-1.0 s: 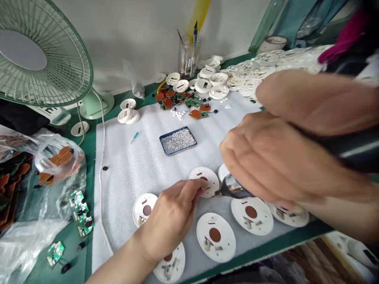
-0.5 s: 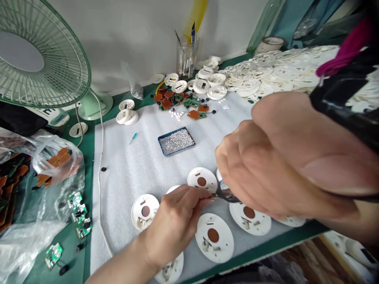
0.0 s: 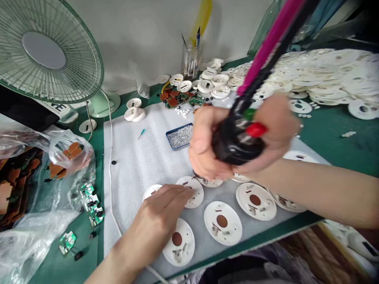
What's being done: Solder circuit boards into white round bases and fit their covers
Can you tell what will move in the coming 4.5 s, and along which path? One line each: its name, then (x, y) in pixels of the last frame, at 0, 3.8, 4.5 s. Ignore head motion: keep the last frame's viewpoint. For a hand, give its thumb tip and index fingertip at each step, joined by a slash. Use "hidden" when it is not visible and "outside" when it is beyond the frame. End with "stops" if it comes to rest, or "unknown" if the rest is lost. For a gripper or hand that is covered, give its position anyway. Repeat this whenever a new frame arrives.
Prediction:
hanging electric screwdriver: (232, 144) (200, 153) (178, 160)
left hand: (175, 203)/(195, 192) (147, 159)/(146, 166) (150, 216)/(158, 212)

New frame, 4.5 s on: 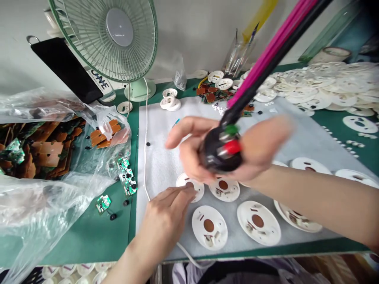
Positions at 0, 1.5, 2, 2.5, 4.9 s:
hanging electric screwdriver: (220, 151) (276, 116) (208, 114) stops
white round base: (209, 227) (209, 227) (209, 227) (211, 226) (213, 197)
white round base: hidden (338, 182) (338, 182) (360, 210) hidden
left hand: (189, 196)/(196, 195) (224, 120)/(230, 120) unknown
right hand: (196, 116)/(188, 169) (352, 83)/(291, 99) outside/(365, 180) (363, 216)/(362, 186) outside

